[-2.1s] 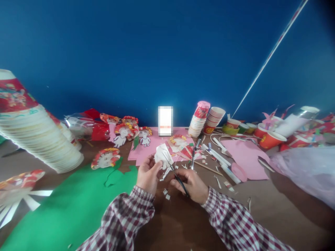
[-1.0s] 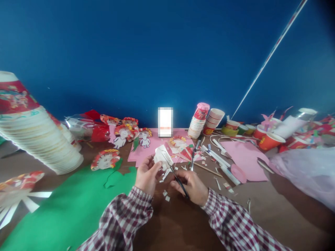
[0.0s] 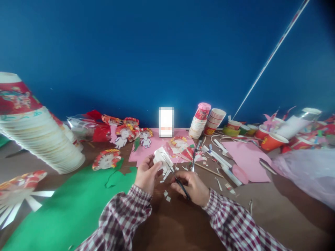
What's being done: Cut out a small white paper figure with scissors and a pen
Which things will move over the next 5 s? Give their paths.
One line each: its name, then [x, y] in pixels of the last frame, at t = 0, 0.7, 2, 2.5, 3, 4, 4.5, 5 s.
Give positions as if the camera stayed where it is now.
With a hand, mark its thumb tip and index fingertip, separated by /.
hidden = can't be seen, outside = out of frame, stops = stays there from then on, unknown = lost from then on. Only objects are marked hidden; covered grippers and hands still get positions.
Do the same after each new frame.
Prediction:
black-handled scissors: [176, 178] [177, 178] [176, 178] [175, 177] [176, 177] [177, 175] [182, 170] [178, 174]
left hand: [163, 160]/[158, 154] [166, 161]/[160, 158] [170, 164]/[166, 164] [171, 164]/[166, 164] [171, 164]/[166, 164] [170, 162]/[164, 160] [163, 160]/[161, 158] [162, 160]/[157, 155]
right hand: [170, 188]/[173, 187] [171, 186]/[172, 183] [169, 184]/[169, 181] [169, 183]/[168, 180] [169, 183]/[169, 181] [170, 182]/[168, 180] [174, 174]/[175, 172] [172, 181]/[172, 175]

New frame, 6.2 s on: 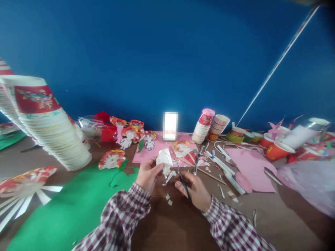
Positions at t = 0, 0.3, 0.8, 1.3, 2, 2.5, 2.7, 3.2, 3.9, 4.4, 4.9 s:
right hand: [175, 185]/[176, 181] [173, 190]/[173, 185] stops

